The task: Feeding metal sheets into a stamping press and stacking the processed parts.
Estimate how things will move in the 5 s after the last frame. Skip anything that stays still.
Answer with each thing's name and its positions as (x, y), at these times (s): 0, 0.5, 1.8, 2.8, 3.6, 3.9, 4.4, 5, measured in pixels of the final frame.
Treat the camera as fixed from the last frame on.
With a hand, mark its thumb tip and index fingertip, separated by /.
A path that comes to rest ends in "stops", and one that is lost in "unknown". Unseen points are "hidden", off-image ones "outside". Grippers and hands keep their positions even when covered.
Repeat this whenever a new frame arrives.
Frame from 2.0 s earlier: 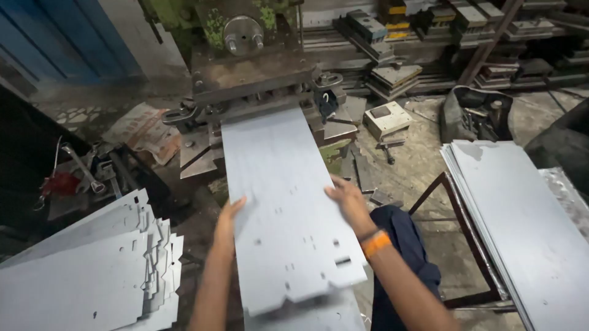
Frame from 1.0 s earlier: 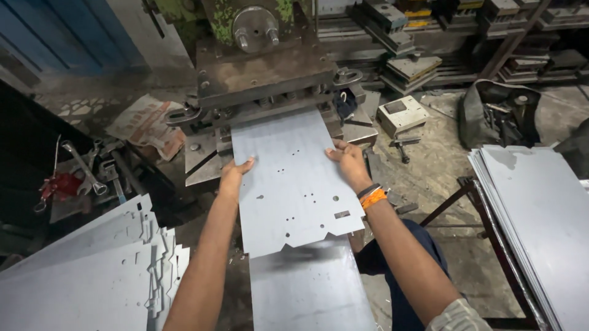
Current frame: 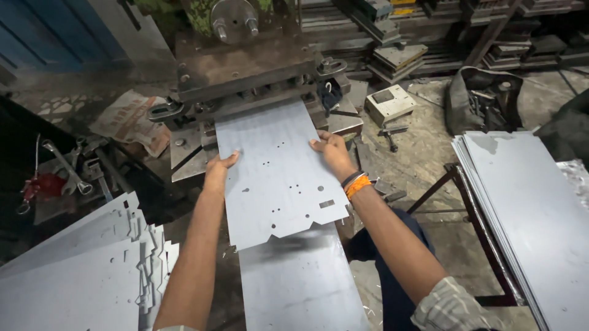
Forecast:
perforated grey metal sheet: (275, 164) (278, 165) (291, 257) (288, 242) (285, 241) (291, 240) (294, 242) (285, 245)
left hand: (241, 155)/(233, 150) (240, 154)/(232, 150) (255, 315)/(251, 291) (255, 302)/(251, 295) (252, 296)/(249, 290) (255, 294)/(252, 288) (261, 296)/(256, 294) (215, 300)/(210, 295)
right hand: (312, 140)/(313, 132) (314, 141)/(318, 132) (353, 300)/(350, 268) (344, 275)/(340, 275) (341, 276)/(335, 269) (345, 274)/(339, 262) (349, 273)/(348, 269) (294, 282)/(289, 260)

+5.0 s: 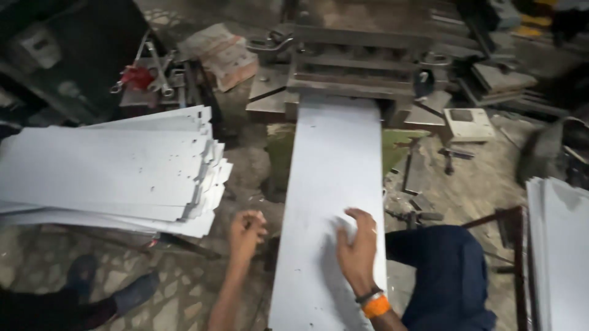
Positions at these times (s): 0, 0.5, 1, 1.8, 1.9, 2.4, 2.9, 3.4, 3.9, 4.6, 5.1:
perforated grey metal sheet: (101, 167) (86, 153) (142, 164) (313, 204) (340, 209) (351, 166) (352, 132) (352, 131) (350, 131) (345, 130) (345, 129)
left hand: (260, 221)/(257, 215) (182, 158)/(161, 150) (157, 204)/(132, 214) (262, 226)/(259, 213) (292, 222)/(285, 208) (289, 148)/(296, 148) (316, 107)/(311, 102) (320, 107)/(314, 99) stops
right hand: (341, 233)/(345, 212) (232, 169)/(236, 167) (227, 180)/(227, 176) (368, 240)/(365, 220) (381, 238)/(384, 214) (398, 154)/(401, 143) (395, 107)/(396, 100) (396, 105)/(396, 99) (393, 106)/(395, 101) (389, 105)/(392, 100) (388, 105)/(390, 100)

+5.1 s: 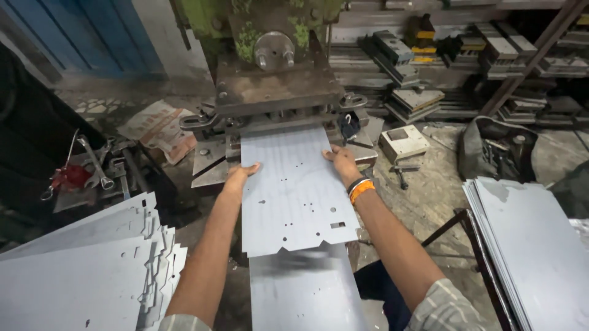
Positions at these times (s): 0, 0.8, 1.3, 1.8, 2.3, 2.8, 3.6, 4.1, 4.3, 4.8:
perforated grey metal sheet: (293, 181) (305, 273) (308, 293) stops
perforated grey metal sheet: (69, 290) (69, 290) (69, 290) (21, 310) (97, 295) (218, 270) (306, 227) (289, 185) (289, 181) (289, 179)
left hand: (263, 165)/(255, 162) (270, 329)/(267, 310) (216, 279)/(208, 265) (140, 282)/(111, 282) outside (179, 328)/(178, 309) (262, 229)/(260, 221) (258, 172)/(250, 166) (256, 164)/(248, 161) (255, 164)/(248, 161)
right hand: (323, 151)/(323, 146) (359, 308)/(355, 283) (336, 258)/(335, 241) (197, 275)/(203, 275) (185, 306)/(186, 302) (314, 260)/(289, 266) (349, 205)/(351, 197) (322, 149)/(324, 143) (324, 144)/(326, 142) (318, 140)/(321, 140)

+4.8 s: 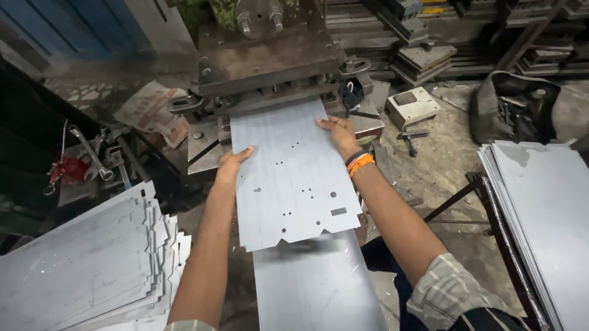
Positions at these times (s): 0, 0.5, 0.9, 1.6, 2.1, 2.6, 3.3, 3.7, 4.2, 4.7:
perforated grey metal sheet: (289, 164) (293, 164) (292, 163) (293, 162) (299, 190) (311, 255) (302, 237) stops
perforated grey metal sheet: (74, 257) (74, 257) (74, 257) (74, 257) (74, 257) (74, 257) (74, 257) (18, 299) (64, 305) (90, 320)
left hand: (252, 151)/(244, 148) (258, 149)/(248, 145) (258, 149)/(249, 145) (257, 150)/(248, 146) (265, 190)/(255, 190) (278, 310)/(275, 293) (202, 263)/(185, 254) (107, 266)/(76, 271) (154, 306)/(131, 299) outside
right hand: (316, 121)/(320, 120) (320, 136)/(323, 131) (321, 136)/(322, 131) (322, 137)/(323, 131) (333, 182)/(338, 167) (366, 296)/(365, 262) (293, 246)/(284, 227) (196, 275)/(191, 261) (190, 273)/(206, 264) (207, 321)/(202, 313)

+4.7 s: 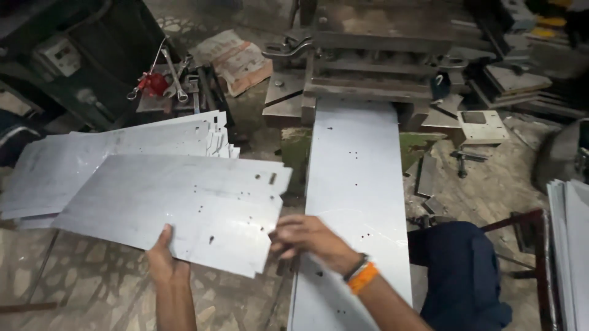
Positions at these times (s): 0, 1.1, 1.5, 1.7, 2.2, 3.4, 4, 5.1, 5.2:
perforated grey metal sheet: (175, 204) (381, 183) (369, 137) (371, 138) (374, 134) (373, 129) (376, 137) (368, 224) (368, 212)
left hand: (166, 229)/(169, 225) (329, 164)/(329, 162) (344, 119)/(333, 110) (342, 118)/(332, 110) (343, 114)/(334, 107) (347, 109)/(335, 107) (342, 116)/(330, 111) (322, 221)/(296, 200) (333, 224)/(313, 205)
right hand: (283, 233)/(274, 228) (433, 157)/(436, 154) (418, 121)/(421, 114) (420, 117)/(420, 110) (415, 111)/(418, 104) (413, 109)/(416, 106) (419, 113)/(427, 107) (405, 230)/(434, 215) (398, 232)/(412, 224)

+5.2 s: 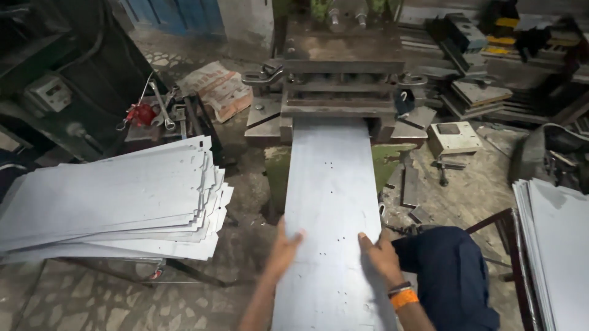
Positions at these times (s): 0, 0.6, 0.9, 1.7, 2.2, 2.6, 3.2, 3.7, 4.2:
perforated grey metal sheet: (331, 221) (338, 251) stops
perforated grey metal sheet: (106, 193) (106, 193) (106, 193) (151, 231) (272, 223) (352, 204) (341, 164) (340, 148) (341, 147)
left hand: (301, 235)/(283, 218) (248, 210)/(253, 214) (172, 187)/(144, 184) (128, 262)/(141, 254) (232, 256)/(225, 240) (314, 226)/(311, 208) (309, 153)/(300, 142) (308, 133)/(302, 128) (309, 132)/(302, 125)
right hand: (362, 238)/(377, 230) (262, 212)/(266, 191) (240, 221)/(238, 204) (226, 247)/(229, 239) (361, 226)/(337, 225) (401, 233)/(397, 219) (374, 145)/(378, 139) (373, 130)/(375, 125) (374, 129)/(376, 123)

